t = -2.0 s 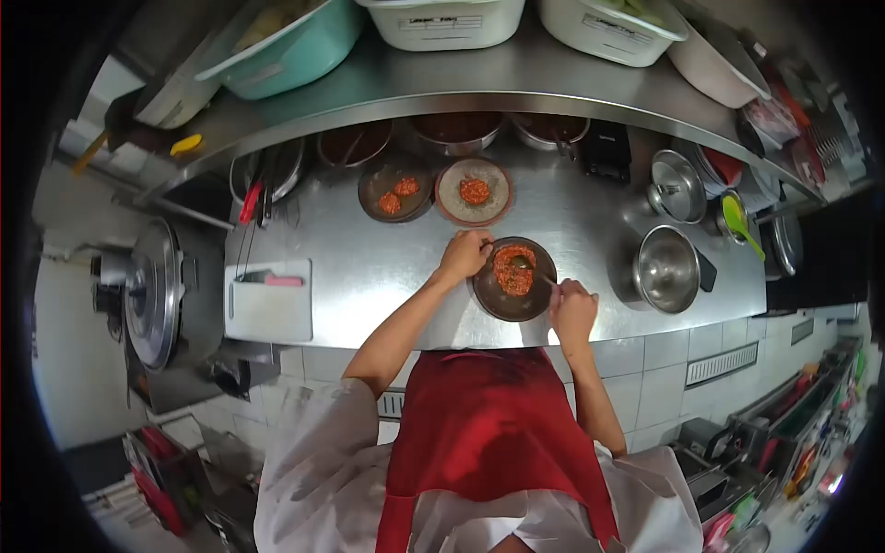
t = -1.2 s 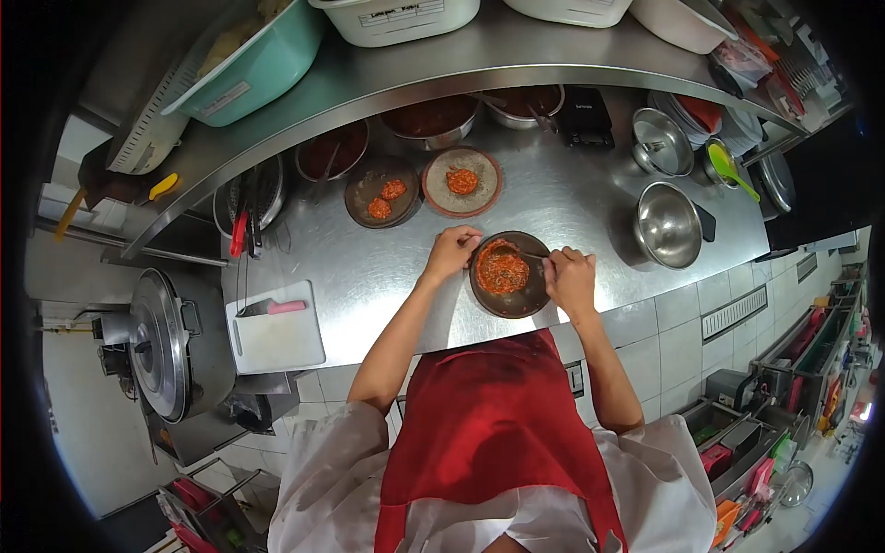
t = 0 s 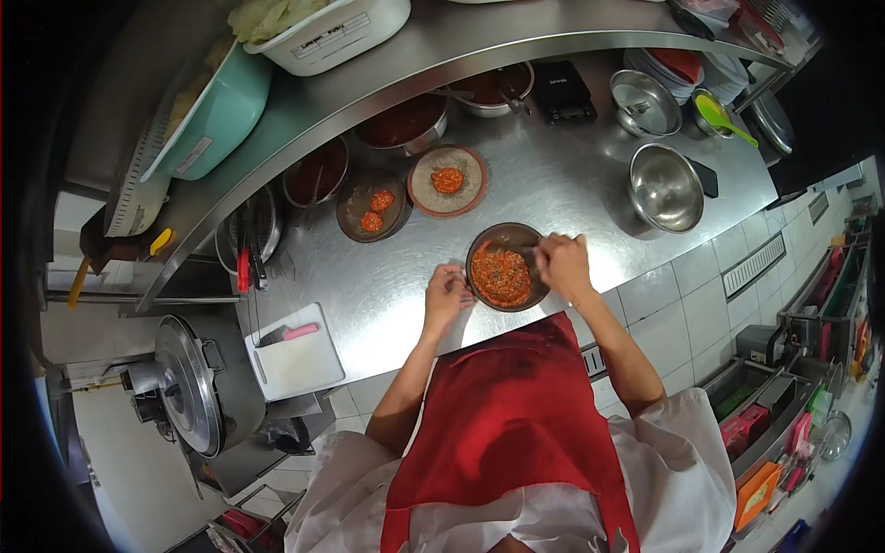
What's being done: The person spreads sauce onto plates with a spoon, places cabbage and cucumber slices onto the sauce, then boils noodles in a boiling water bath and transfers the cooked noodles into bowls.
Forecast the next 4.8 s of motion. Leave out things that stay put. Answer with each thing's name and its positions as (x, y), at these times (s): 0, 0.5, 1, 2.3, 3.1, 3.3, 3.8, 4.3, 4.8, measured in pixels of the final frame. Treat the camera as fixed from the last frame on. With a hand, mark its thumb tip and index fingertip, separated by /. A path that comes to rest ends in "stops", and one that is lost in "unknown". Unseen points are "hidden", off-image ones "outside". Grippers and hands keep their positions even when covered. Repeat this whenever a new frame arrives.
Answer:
left hand: (461, 278)/(461, 270) (471, 252)/(474, 241) (465, 274)/(467, 266) (472, 281)/(469, 268) (472, 238)/(479, 235) (471, 245)/(477, 239) (469, 270)/(469, 253) (470, 276)/(468, 255) (474, 282)/(468, 264)
right hand: (540, 252)/(546, 254) (537, 250)/(543, 253) (541, 244)/(545, 246) (547, 256)/(550, 256) (544, 237)/(550, 239) (551, 252)/(555, 253) (540, 241)/(544, 242) (546, 230)/(548, 230) (555, 243)/(559, 245)

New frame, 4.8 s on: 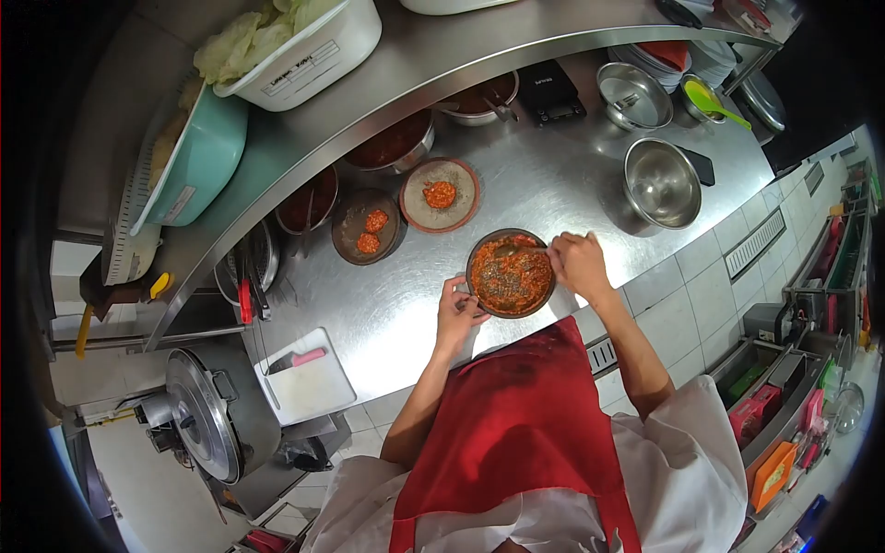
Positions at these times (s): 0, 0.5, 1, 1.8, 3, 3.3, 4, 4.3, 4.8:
dark round stone plate: (512, 274) (517, 264) (517, 261) (525, 258) (537, 258) stops
grey plate with terracotta rim: (440, 195) (440, 195) (440, 195) (440, 195) (435, 300) (436, 308) (442, 310) stops
metal spoon: (524, 249) (532, 256) (513, 270) (542, 258) (445, 298) (449, 278) (452, 281) (466, 287) (447, 284)
left hand: (475, 297)/(468, 279) (510, 311)/(497, 301) (451, 304)/(442, 295) (483, 268)/(483, 262) (422, 324)/(421, 322) (405, 309)/(405, 307) (405, 306)/(407, 309) (408, 296)/(411, 287) (420, 336)/(418, 328)
right hand: (553, 251)/(557, 253) (552, 276)/(555, 274) (532, 285)/(534, 282) (571, 272)/(569, 270) (477, 296)/(477, 296) (477, 293)/(474, 290) (478, 294)/(477, 293) (496, 293)/(495, 292) (475, 293)/(475, 293)

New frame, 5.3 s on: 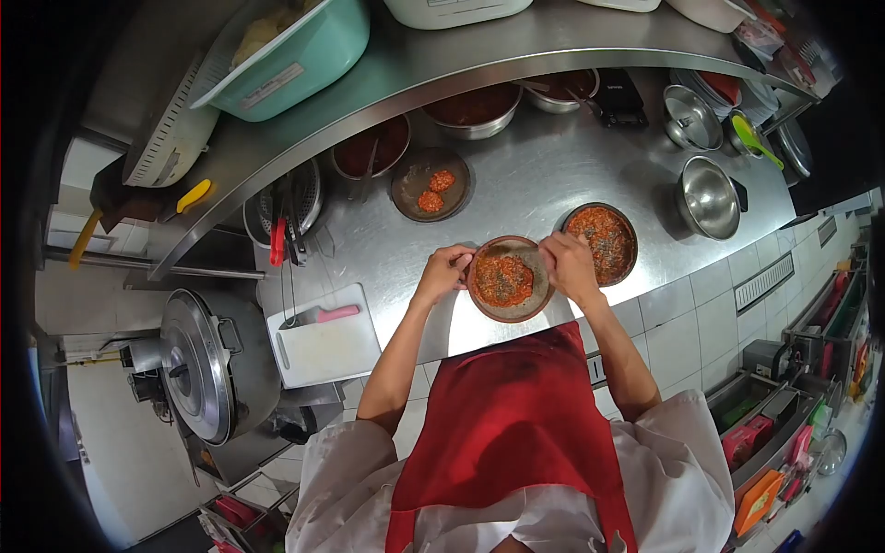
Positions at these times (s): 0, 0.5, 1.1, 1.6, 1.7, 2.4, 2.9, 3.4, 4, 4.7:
metal spoon: (517, 247) (528, 249) (512, 260) (520, 261) (530, 246) (520, 267) (529, 248) (541, 249) (527, 257) (512, 262)
left hand: (469, 255)/(477, 253) (471, 277)/(476, 261) (473, 282)/(477, 265) (478, 249)/(485, 243) (487, 244)/(493, 241) (477, 275)/(485, 259) (476, 280)/(480, 262) (476, 283)/(478, 267) (484, 252)/(490, 248) (474, 274)/(479, 263)
right hand: (547, 254)/(545, 252) (554, 250)/(554, 247) (543, 260)/(543, 259) (548, 263)/(545, 260) (554, 257)/(553, 254) (549, 271)/(547, 266) (549, 256)/(548, 254) (568, 253)/(568, 249) (557, 264)/(557, 260) (547, 265)/(543, 261)

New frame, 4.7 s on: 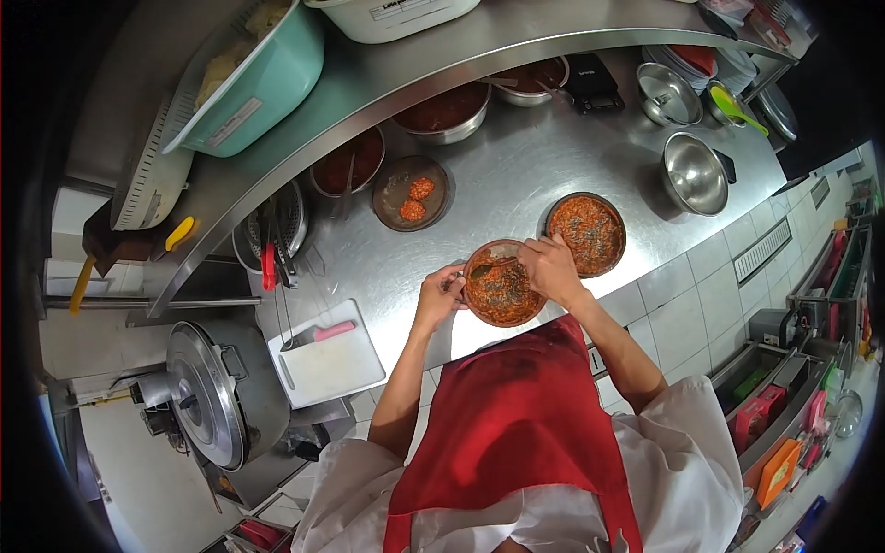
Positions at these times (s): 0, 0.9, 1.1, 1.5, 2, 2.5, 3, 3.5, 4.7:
grey plate with terracotta rim: (505, 283) (512, 278) (513, 278) (511, 281) (515, 280) (516, 281) (517, 276) (517, 276) (498, 225)
dark round stone plate: (412, 194) (412, 194) (412, 194) (412, 194) (412, 194) (412, 194) (412, 194) (412, 194) (418, 244)
metal spoon: (498, 263) (509, 256) (524, 246) (524, 249) (527, 247) (532, 251) (523, 261) (508, 275) (489, 262)
left hand: (462, 278)/(466, 267) (471, 291)/(471, 284) (464, 260)/(468, 258) (474, 264)/(480, 257) (472, 276)/(476, 268) (476, 291)/(476, 282) (479, 296)/(478, 288) (481, 298)/(477, 289) (417, 279)/(409, 278)
right hand: (533, 261)/(529, 258) (546, 259)/(543, 253) (552, 255)/(550, 248) (546, 271)/(545, 261) (553, 265)/(547, 259) (555, 271)/(553, 259) (543, 283)/(546, 282) (524, 296)/(526, 293) (521, 271)/(524, 270)

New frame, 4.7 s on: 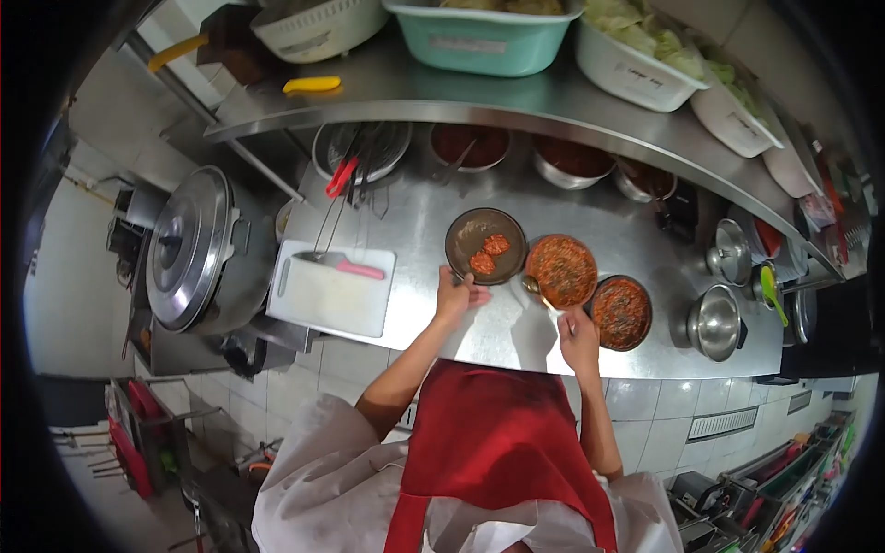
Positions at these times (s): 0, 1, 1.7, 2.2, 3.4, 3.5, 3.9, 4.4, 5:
dark round stone plate: (487, 246) (474, 294) (479, 301) (481, 301) (484, 300) stops
metal spoon: (542, 296) (478, 289) (496, 283) (495, 283) (504, 287) (497, 284) (502, 273) (513, 274) (508, 269)
left hand: (468, 274)/(459, 269) (442, 287)/(440, 284) (440, 284)/(446, 283) (439, 306)/(442, 306) (445, 297)/(449, 283) (446, 307)/(448, 292) (437, 289)/(444, 282) (455, 270)/(461, 267) (453, 271)/(459, 269)
right hand: (563, 318)/(565, 318) (507, 295)/(507, 294) (519, 295)/(520, 296) (520, 303)/(520, 299) (522, 302)/(523, 301) (512, 296)/(513, 295) (517, 285)/(519, 284) (535, 284)/(536, 283) (528, 281)/(527, 279)

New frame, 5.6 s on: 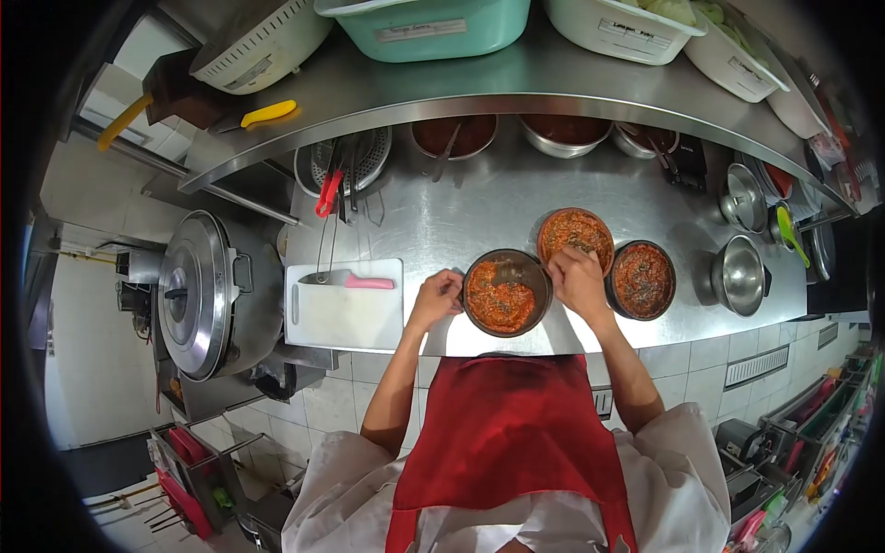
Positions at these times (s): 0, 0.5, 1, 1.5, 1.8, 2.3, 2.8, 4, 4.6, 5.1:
metal spoon: (526, 272) (524, 263) (522, 261) (538, 286) (538, 273) (511, 255) (515, 262) (517, 267) (514, 255) (506, 266)
left hand: (462, 284)/(466, 280) (472, 270)/(477, 262) (465, 288)/(468, 277) (472, 261)/(478, 256) (474, 264)/(481, 257) (473, 264)/(479, 258) (469, 273)/(474, 265) (467, 266)/(471, 261) (464, 285)/(468, 276) (464, 288)/(467, 278)
right hand: (555, 267)/(555, 266) (542, 267)/(542, 266) (543, 263)/(544, 263) (562, 274)/(560, 272) (566, 258)/(563, 256) (542, 255)/(536, 253) (541, 269)/(537, 267) (544, 279)/(540, 274) (538, 250)/(529, 245) (538, 266)/(532, 261)

